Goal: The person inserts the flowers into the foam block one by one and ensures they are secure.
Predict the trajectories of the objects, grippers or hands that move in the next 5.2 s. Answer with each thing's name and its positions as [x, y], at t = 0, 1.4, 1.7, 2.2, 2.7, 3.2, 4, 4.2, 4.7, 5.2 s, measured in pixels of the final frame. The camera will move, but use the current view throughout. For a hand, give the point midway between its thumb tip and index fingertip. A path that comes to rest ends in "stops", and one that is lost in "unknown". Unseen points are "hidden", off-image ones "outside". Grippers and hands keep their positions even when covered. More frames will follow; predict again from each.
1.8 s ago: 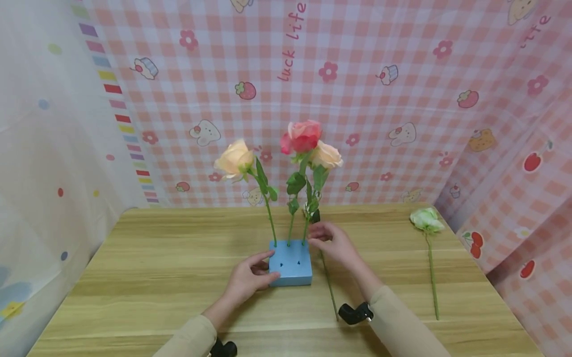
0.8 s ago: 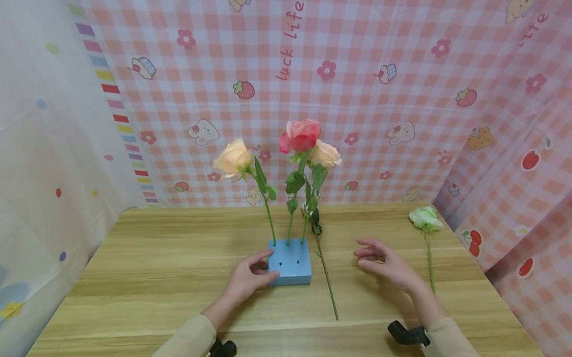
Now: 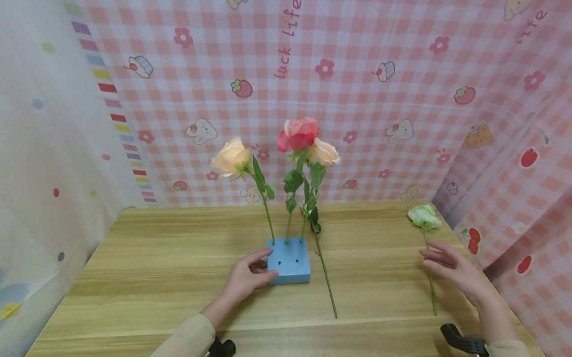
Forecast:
light green rose: [427, 248] [427, 248] [427, 248] [427, 248] [427, 248] [421, 245] [401, 228] [397, 220] [383, 205] [360, 194]
right hand: [417, 247] [424, 265] [424, 266] [422, 267] [424, 268] [419, 268] [395, 258] [387, 254] [369, 246] [346, 239]

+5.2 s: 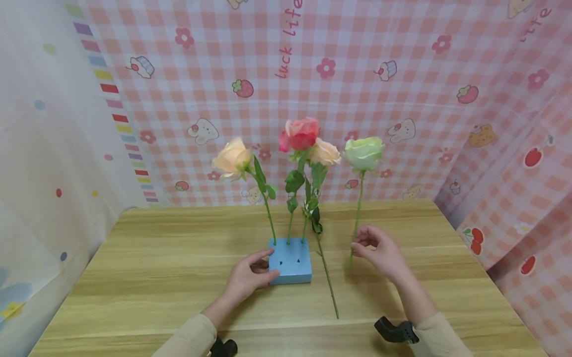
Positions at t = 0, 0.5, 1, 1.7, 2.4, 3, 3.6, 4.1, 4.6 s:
light green rose: [361, 194] [339, 192] [313, 198] [288, 202] [280, 205] [275, 210] stops
right hand: [348, 239] [327, 236] [309, 239] [288, 240] [280, 239] [278, 244] [278, 246] [278, 247] [280, 251]

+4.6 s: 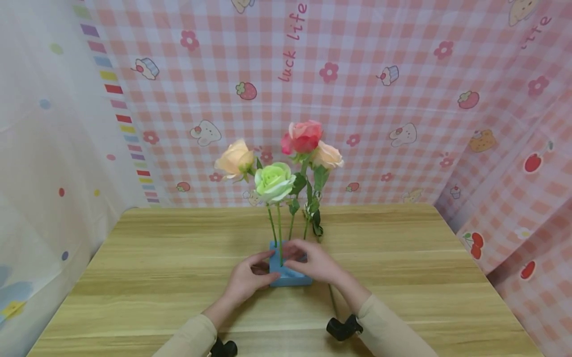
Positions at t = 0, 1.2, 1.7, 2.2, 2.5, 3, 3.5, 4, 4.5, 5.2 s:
white rose with dark leaves: [320, 242] [320, 242] [320, 242] [324, 242] [324, 241] [325, 242] [325, 238] [328, 234] [333, 228] [354, 211]
right hand: [281, 253] [323, 259] [320, 263] [326, 260] [327, 260] [329, 261] [332, 258] [334, 258] [335, 255] [341, 242]

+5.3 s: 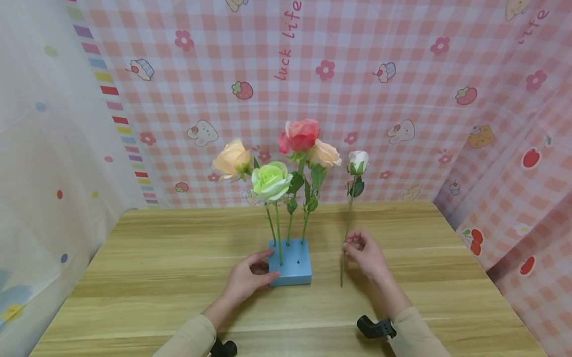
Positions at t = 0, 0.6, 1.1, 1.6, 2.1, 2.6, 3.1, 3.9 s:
white rose with dark leaves: [350, 206] [359, 195] [350, 190] [332, 192] [315, 196] [310, 197] [308, 204] [309, 209]
right hand: [341, 239] [340, 233] [331, 229] [315, 232] [304, 235] [299, 235] [299, 241] [299, 243]

